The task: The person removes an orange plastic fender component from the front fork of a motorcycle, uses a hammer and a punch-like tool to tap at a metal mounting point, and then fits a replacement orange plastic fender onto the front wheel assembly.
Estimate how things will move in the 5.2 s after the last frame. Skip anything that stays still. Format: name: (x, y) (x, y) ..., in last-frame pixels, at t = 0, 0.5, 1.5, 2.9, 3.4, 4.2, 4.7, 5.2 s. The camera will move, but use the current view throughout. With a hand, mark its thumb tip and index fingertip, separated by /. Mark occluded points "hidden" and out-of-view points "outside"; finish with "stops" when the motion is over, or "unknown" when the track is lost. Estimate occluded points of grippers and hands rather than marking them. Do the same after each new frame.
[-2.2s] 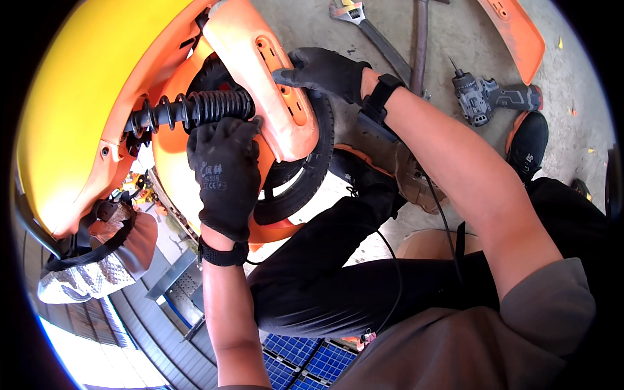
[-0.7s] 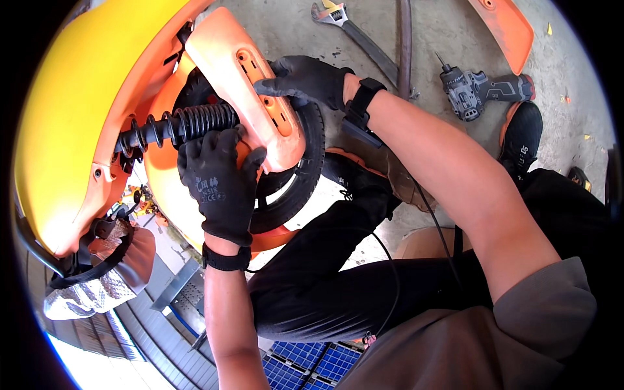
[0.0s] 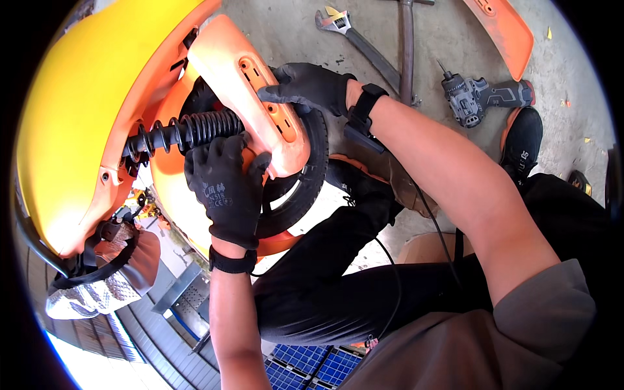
orange plastic swingarm cover with recessed slot: (250, 96) (252, 97) (252, 96) (252, 97) (252, 96) (252, 99) (273, 84) (265, 84)
left hand: (262, 156)/(246, 139) (262, 157)/(247, 139) (262, 157)/(246, 139) (245, 164)/(247, 140) (251, 164)/(248, 139) (245, 161)/(248, 140) (322, 182)/(318, 184) (286, 153)/(290, 148)
right hand: (259, 98)/(261, 92) (260, 98)/(265, 94) (259, 97)/(259, 92) (260, 95)/(264, 95) (261, 94)/(262, 94) (263, 97)/(267, 95) (277, 77)/(275, 85) (281, 68)/(276, 84)

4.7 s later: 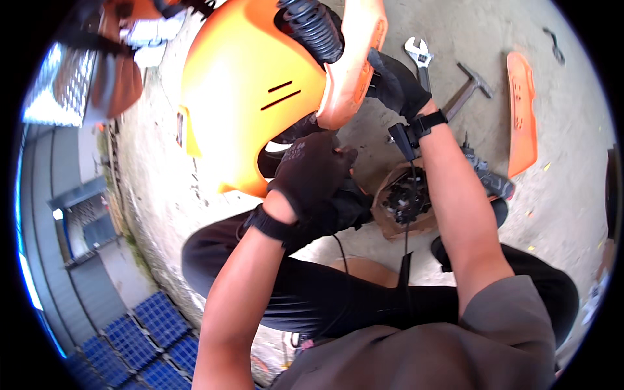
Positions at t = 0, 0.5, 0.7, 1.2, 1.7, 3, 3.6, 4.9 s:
orange plastic swingarm cover with recessed slot: (356, 54) (361, 48) (363, 50) (364, 49) (366, 50) (388, 60) (380, 61) hidden
left hand: (348, 153)/(337, 154) (335, 109)/(334, 108) (339, 110)/(337, 107) (345, 108)/(337, 104) (344, 105)/(338, 100) (330, 125)/(336, 114) (335, 132)/(331, 121) (339, 129)/(331, 115)
right hand: (371, 52)/(352, 56) (378, 50)/(354, 56) (380, 49)/(357, 52) (381, 48)/(358, 51) (381, 49)/(359, 50) (406, 46)/(384, 42) (403, 50)/(383, 50) unknown

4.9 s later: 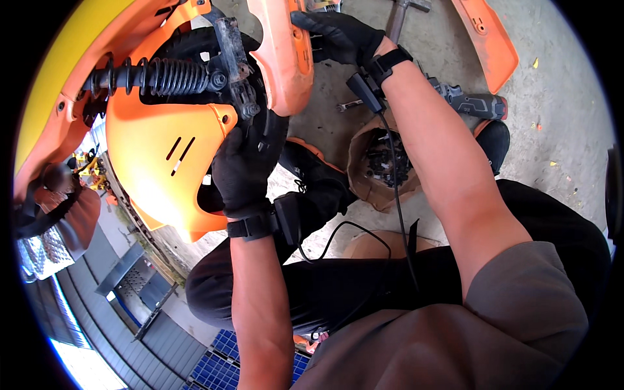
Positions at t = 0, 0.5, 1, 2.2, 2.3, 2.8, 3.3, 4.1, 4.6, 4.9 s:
orange plastic swingarm cover with recessed slot: hidden (287, 37) (282, 15) (285, 18) (285, 18) (286, 18) (289, 25) (292, 35) stops
left hand: (269, 131)/(256, 123) (242, 138)/(252, 114) (232, 152)/(235, 139) (217, 155)/(220, 132) (216, 153)/(222, 129) (207, 152)/(216, 121) (225, 162)/(226, 149) (234, 162)/(219, 144) (235, 155)/(225, 133) (237, 152)/(230, 132)

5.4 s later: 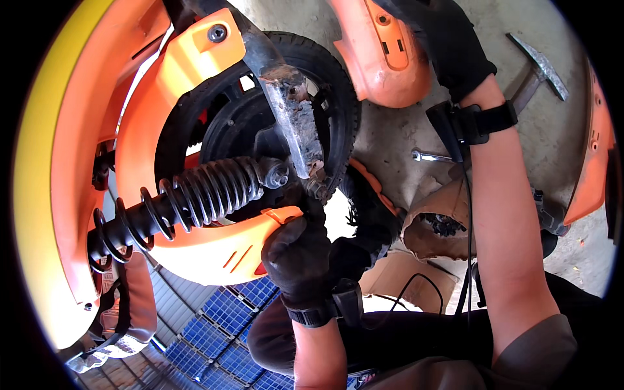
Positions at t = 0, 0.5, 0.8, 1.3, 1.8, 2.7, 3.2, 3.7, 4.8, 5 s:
orange plastic swingarm cover with recessed slot: (380, 34) (364, 50) (356, 56) (312, 99) (296, 107) (301, 106) (295, 106) (294, 106) (300, 110) (300, 110)
left hand: (294, 221)/(288, 188) (303, 213)/(312, 205) (291, 212)/(303, 204) (273, 226)/(291, 196) (303, 218)/(308, 211) (302, 207)/(309, 202) (300, 203)/(301, 198) (302, 207)/(303, 204) (302, 201)/(306, 202) (301, 201)/(305, 204)
right hand: outside outside (393, 34)/(355, 30) (342, 113)/(326, 97) (316, 134)/(318, 112) (317, 138)/(303, 94) (317, 138)/(301, 86) (315, 142)/(302, 85) (308, 164)/(295, 99) (309, 163)/(299, 100)

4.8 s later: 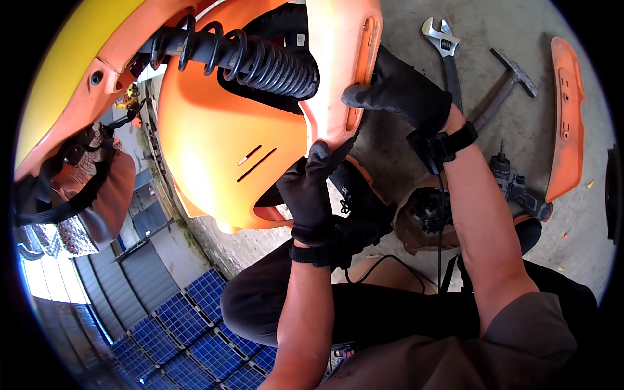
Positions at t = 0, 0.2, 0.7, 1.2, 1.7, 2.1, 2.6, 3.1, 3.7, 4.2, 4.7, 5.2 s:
orange plastic swingarm cover with recessed slot: (341, 63) (342, 63) (329, 57) (313, 39) (316, 41) (320, 43) (324, 46) (328, 48) (323, 47) (317, 43) (321, 45) (321, 47)
left hand: (317, 149)/(319, 153) (317, 146)/(319, 153) (307, 141)/(317, 145) (303, 152)/(306, 161) (301, 149)/(304, 150) (306, 151)/(307, 151) (300, 142)/(310, 163) (303, 138)/(314, 163) (300, 143)/(310, 152) (304, 149)/(309, 152) (308, 153)/(311, 156) (303, 150)/(309, 153)
right hand: (344, 94)/(337, 58) (344, 96)/(339, 60) (346, 87)/(334, 53) (352, 64)/(340, 48) (354, 63)/(340, 51) (355, 67)/(343, 55) (356, 71)/(343, 52) stops

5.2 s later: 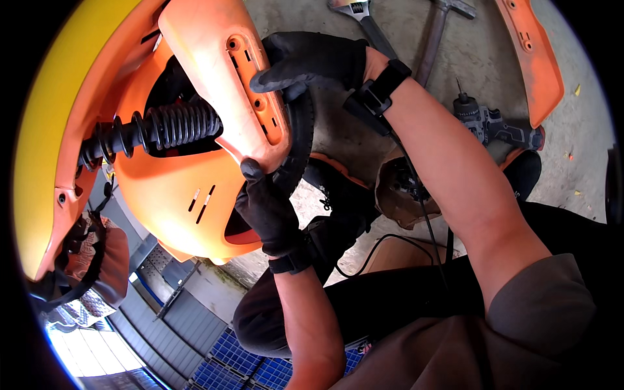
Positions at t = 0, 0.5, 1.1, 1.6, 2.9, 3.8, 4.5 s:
orange plastic swingarm cover with recessed slot: (227, 75) (229, 76) (230, 77) (232, 76) (232, 76) (320, 22) (318, 29)
left hand: (257, 170)/(263, 171) (245, 166)/(267, 170) (249, 165)/(265, 168) (233, 168)/(268, 174) (240, 166)/(266, 168) (251, 165)/(255, 155) (249, 166)/(256, 152)
right hand: (253, 89)/(252, 73) (252, 89)/(257, 75) (253, 88)/(260, 77) (254, 91)/(255, 77) (254, 88)/(262, 76) outside (322, 6)/(319, 4)

